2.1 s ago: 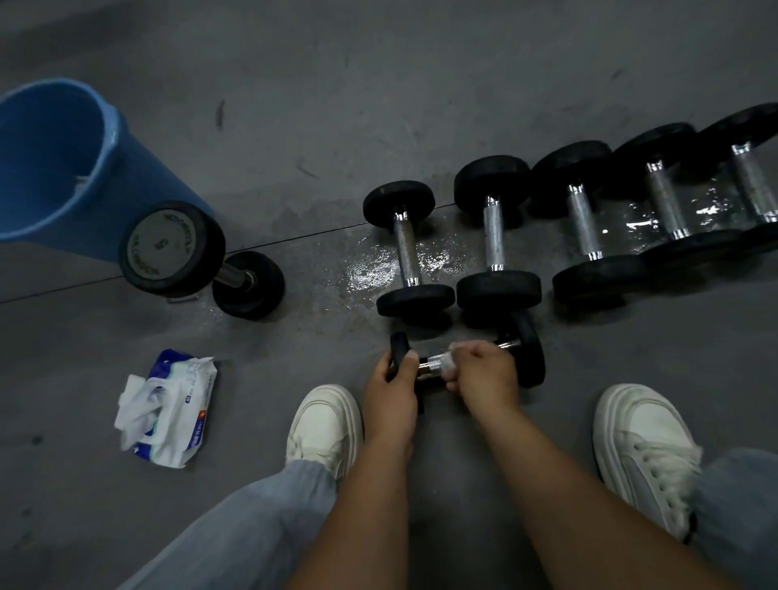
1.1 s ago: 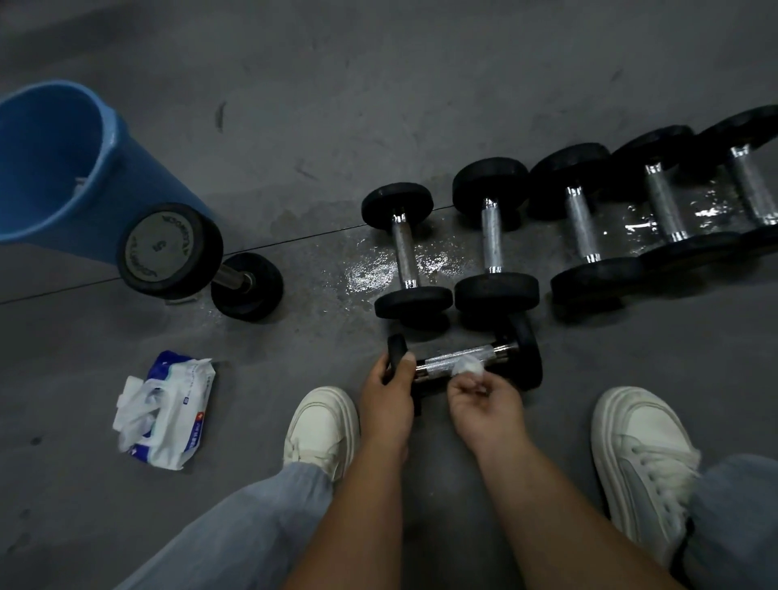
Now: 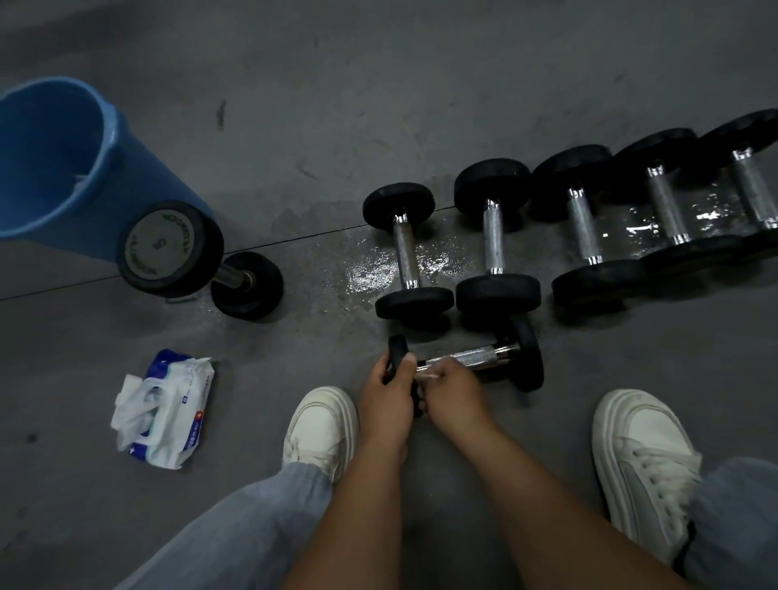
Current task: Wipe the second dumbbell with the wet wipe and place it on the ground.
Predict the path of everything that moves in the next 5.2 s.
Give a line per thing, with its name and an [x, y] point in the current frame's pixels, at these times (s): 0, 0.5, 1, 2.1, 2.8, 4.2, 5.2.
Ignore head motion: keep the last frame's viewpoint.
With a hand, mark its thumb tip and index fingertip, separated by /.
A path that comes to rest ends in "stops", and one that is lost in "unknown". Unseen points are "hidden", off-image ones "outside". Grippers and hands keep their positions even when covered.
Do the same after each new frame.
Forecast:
crumpled white wet wipe: [429, 372] [469, 344] [511, 372] [464, 376] [425, 397] [507, 363] [431, 361]
right hand: [420, 373]/[420, 379] [463, 361]/[464, 343] [463, 402]/[496, 357] [457, 381]/[454, 373] [427, 393]/[417, 400] [469, 374]/[478, 360] [435, 376]/[425, 375]

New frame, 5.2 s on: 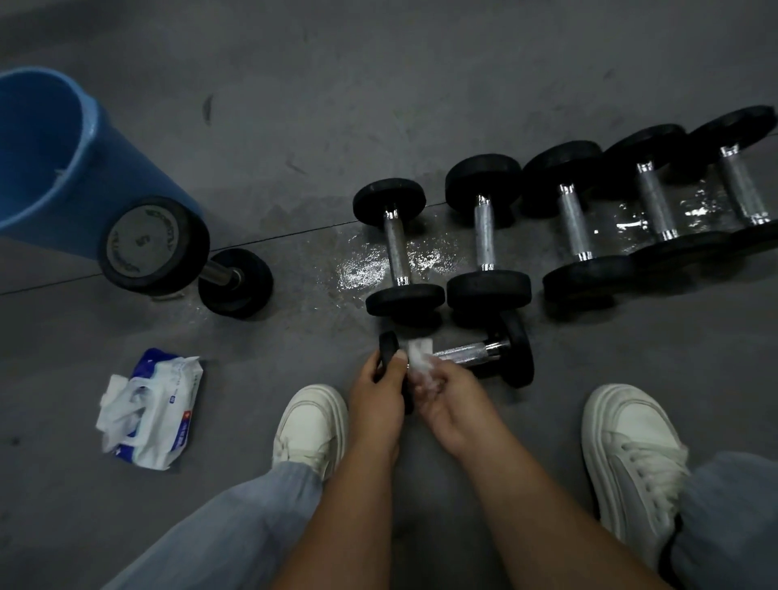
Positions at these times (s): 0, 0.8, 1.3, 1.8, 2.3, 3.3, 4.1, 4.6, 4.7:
small black 2.5 dumbbell: [456, 356] [456, 356] [455, 357] [456, 355] [454, 357] [455, 357] [468, 410] [473, 433] [473, 433]
crumpled white wet wipe: [421, 358] [451, 339] [434, 336] [412, 342] [470, 369] [424, 347] [450, 381] [434, 432] [450, 405]
left hand: [400, 353]/[406, 352] [401, 350]/[399, 342] [400, 351]/[401, 348] [405, 350]/[407, 346] [401, 351]/[398, 343] [401, 352]/[401, 346] [384, 404]/[401, 415] [408, 449]/[406, 419] [409, 467]/[406, 420]
right hand: [425, 373]/[415, 372] [451, 349]/[446, 336] [438, 340]/[428, 337] [415, 341]/[412, 346] [458, 368]/[454, 373] [441, 352]/[430, 342] [451, 386]/[450, 381] [442, 441]/[436, 423] [453, 430]/[446, 408]

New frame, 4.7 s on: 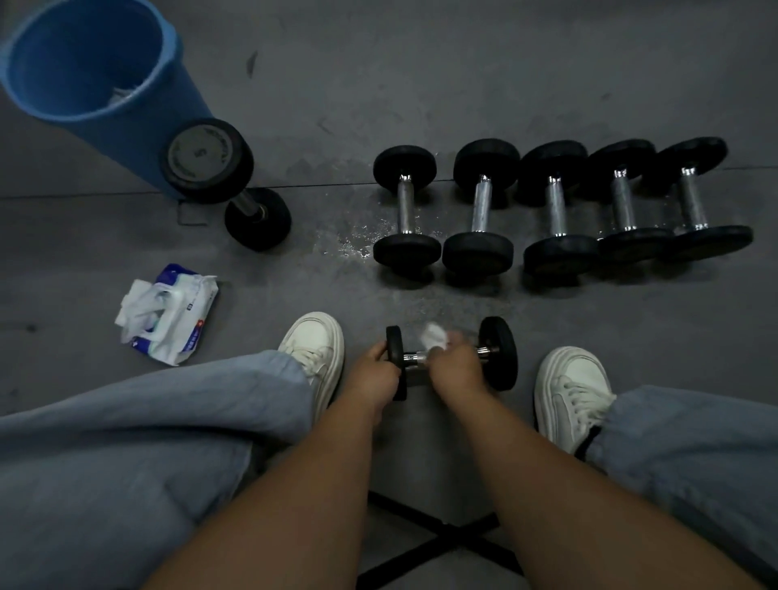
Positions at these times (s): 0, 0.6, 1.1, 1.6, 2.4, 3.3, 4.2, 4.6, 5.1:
small black 2.5 dumbbell: [450, 356] [448, 368] [448, 365] [443, 348] [443, 346] [443, 348] [375, 333] [393, 314] [386, 313]
crumpled white wet wipe: [434, 337] [448, 356] [422, 359] [473, 339] [422, 358] [478, 367] [468, 328] [465, 264] [451, 274]
left hand: [394, 375]/[396, 342] [417, 428]/[395, 363] [417, 423]/[405, 359] [411, 388]/[412, 336] [402, 378]/[394, 327] [444, 342]/[455, 359] [384, 304]/[379, 307] [404, 312]/[400, 287] [375, 279]/[372, 275]
right hand: [433, 356]/[430, 340] [446, 367]/[443, 357] [419, 371]/[415, 363] [456, 355]/[464, 338] [426, 358]/[419, 369] [473, 371]/[475, 361] [474, 339]/[462, 334] [485, 246]/[463, 254] [469, 263]/[445, 269]

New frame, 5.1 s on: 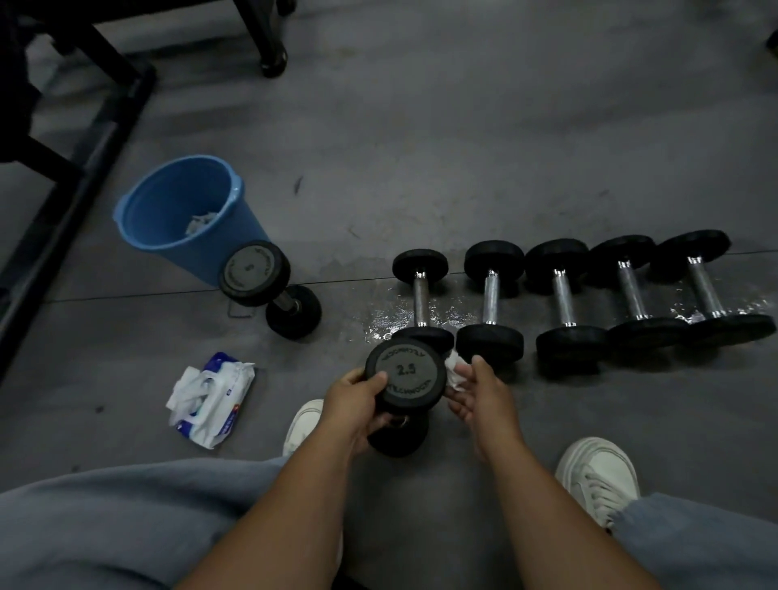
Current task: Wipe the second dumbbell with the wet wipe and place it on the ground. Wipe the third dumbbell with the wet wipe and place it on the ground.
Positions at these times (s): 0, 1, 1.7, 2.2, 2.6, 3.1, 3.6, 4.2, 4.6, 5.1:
small black 2.5 dumbbell: [402, 403] [376, 377] [337, 303] [344, 287] stops
small black dumbbell: [421, 300] [421, 300] [421, 300] [421, 300] [424, 307] [418, 301] [455, 424] [456, 411] stops
crumpled white wet wipe: [456, 370] [472, 331] [400, 267] [412, 260] [429, 279] [431, 278] [427, 332] [422, 409] stops
left hand: [387, 374]/[385, 370] [412, 391]/[396, 317] [361, 310]/[342, 250] [373, 285]/[358, 238] [451, 337]/[406, 332] [436, 339]/[392, 320] [396, 459]/[407, 391] [414, 446]/[403, 380] [419, 452]/[398, 378] [420, 450]/[399, 378]
right hand: [472, 360]/[451, 365] [443, 372]/[455, 332] [394, 328]/[391, 270] [411, 304]/[407, 272] [415, 286]/[430, 283] [404, 283]/[415, 289] [461, 409]/[463, 412] [417, 402]/[420, 406] [416, 402]/[417, 409] [422, 413]/[418, 422]

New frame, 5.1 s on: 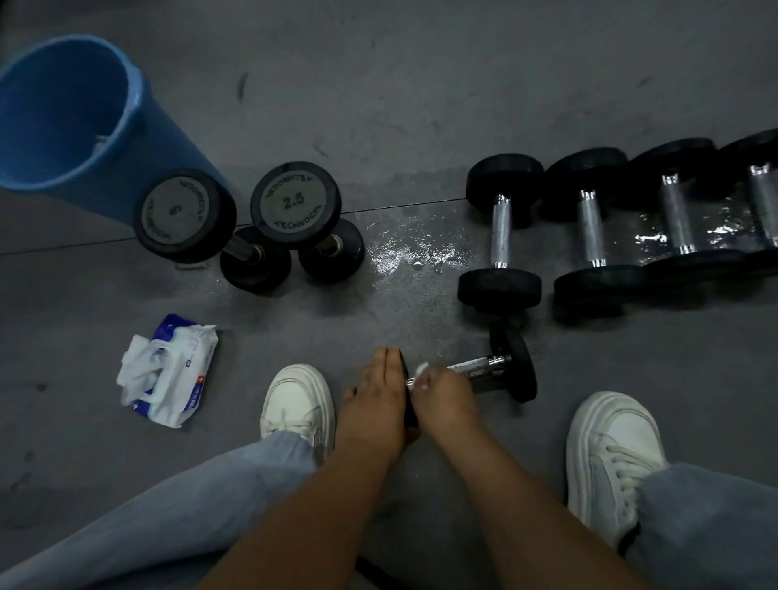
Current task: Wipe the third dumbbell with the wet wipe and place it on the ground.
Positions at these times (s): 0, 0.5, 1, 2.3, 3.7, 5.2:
crumpled white wet wipe: [422, 373] [426, 394] [415, 361] [413, 358] [415, 379] [411, 364]
right hand: [419, 379]/[416, 389] [416, 399]/[418, 396] [410, 358]/[410, 367] [412, 360]/[414, 385] [415, 372]/[419, 383] [413, 370]/[403, 367]

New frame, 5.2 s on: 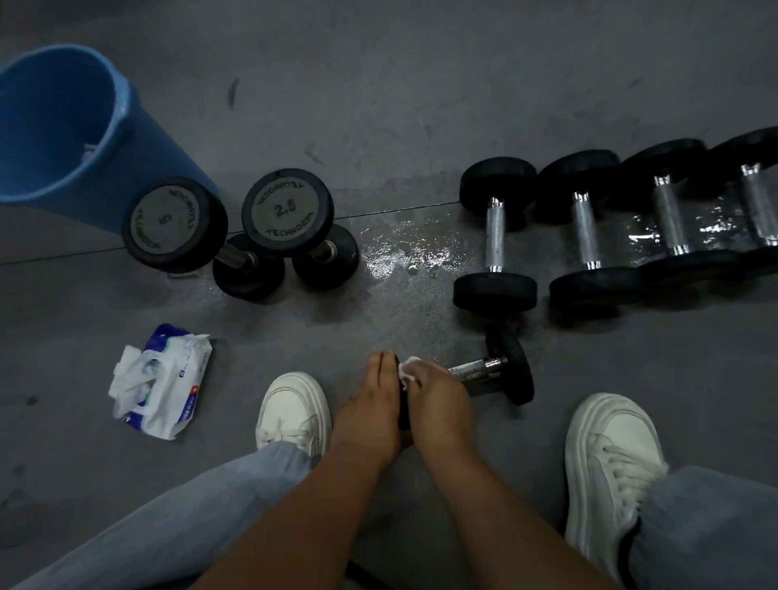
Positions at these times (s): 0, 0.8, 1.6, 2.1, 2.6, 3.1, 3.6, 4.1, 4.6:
crumpled white wet wipe: [408, 370] [419, 392] [414, 397] [410, 381] [422, 417] [419, 389] [412, 379] [419, 400] [409, 381]
right hand: [410, 375]/[400, 373] [408, 399]/[409, 390] [416, 395]/[409, 395] [414, 382]/[410, 387] [426, 410]/[423, 419] [419, 383]/[412, 390] [416, 387]/[417, 397] [412, 398]/[405, 401] [414, 384]/[405, 384]

